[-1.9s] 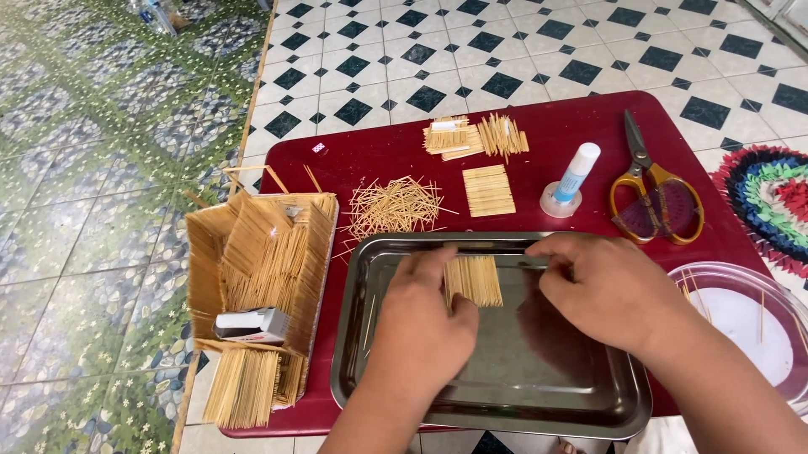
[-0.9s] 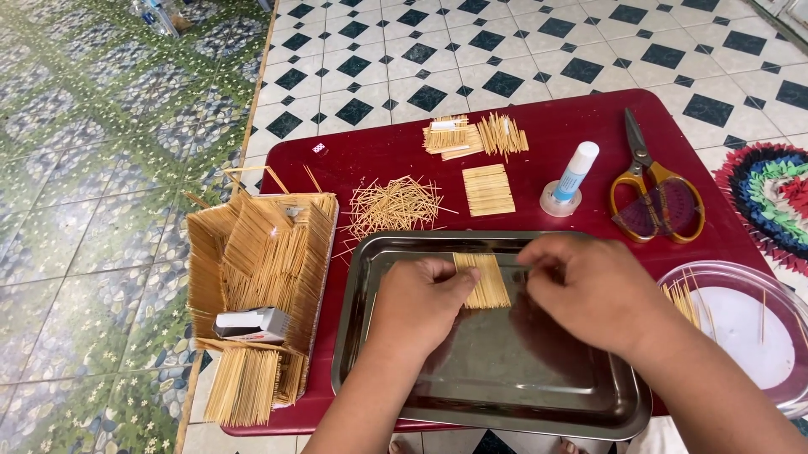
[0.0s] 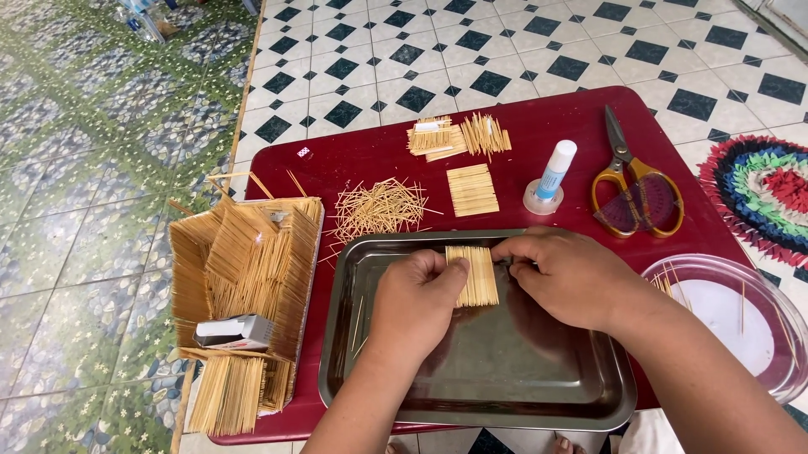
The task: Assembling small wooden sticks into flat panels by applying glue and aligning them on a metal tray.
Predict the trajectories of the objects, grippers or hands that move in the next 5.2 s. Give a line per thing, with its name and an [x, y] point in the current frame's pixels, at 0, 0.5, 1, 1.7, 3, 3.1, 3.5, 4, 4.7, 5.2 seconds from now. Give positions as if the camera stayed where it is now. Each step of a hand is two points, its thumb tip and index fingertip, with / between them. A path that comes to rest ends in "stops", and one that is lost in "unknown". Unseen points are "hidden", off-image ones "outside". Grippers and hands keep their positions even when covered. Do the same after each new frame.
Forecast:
flat panel of wooden sticks: [471, 276] [484, 283] [494, 292] [475, 275] [447, 269] [445, 269] [442, 271] [434, 273] [423, 270] [431, 275]
left hand: [460, 269]/[461, 284] [497, 276]/[491, 274] [497, 287]/[487, 268] [486, 260]/[480, 251] [486, 267]/[459, 240] [483, 268]/[457, 239] [480, 270]/[454, 240] [465, 265]/[450, 234] [448, 259]/[439, 229] [458, 264]/[450, 235]
right hand: [519, 267]/[496, 260] [518, 267]/[497, 263] [530, 263]/[502, 261] [528, 264]/[501, 260] [529, 264]/[495, 253] [528, 265]/[496, 251] [511, 267]/[487, 251] [509, 261]/[468, 264] [486, 262]/[471, 265] [487, 263]/[458, 266]

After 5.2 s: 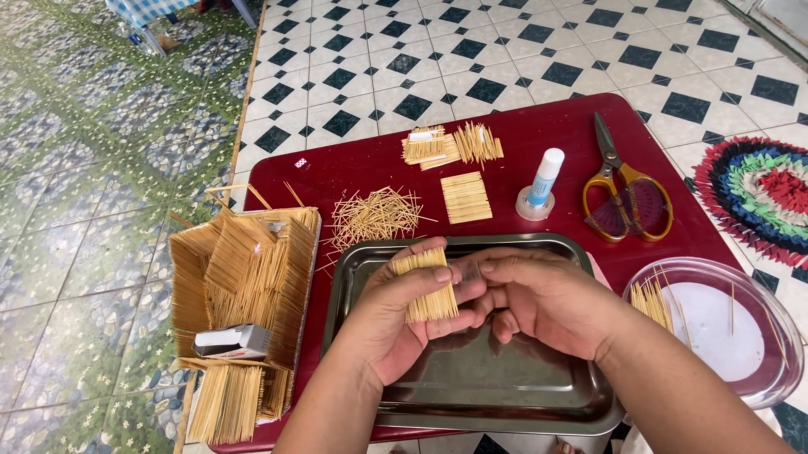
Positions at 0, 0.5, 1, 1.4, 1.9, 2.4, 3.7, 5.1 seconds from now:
flat panel of wooden sticks: [425, 284] [425, 284] [429, 288] [434, 293] [440, 301] [441, 306] [457, 322] [459, 323]
left hand: [452, 273]/[444, 244] [449, 272]/[446, 244] [448, 267]/[460, 269] [446, 273]/[459, 270] [454, 281]/[475, 278] [458, 286]/[476, 288] [438, 305]/[422, 292] [522, 365]/[469, 299]
right hand: [481, 271]/[453, 274] [486, 275]/[463, 279] [481, 273]/[461, 285] [485, 264]/[458, 279] [485, 259]/[460, 276] [483, 271]/[478, 287] [474, 295]/[479, 296] [470, 294]/[477, 301]

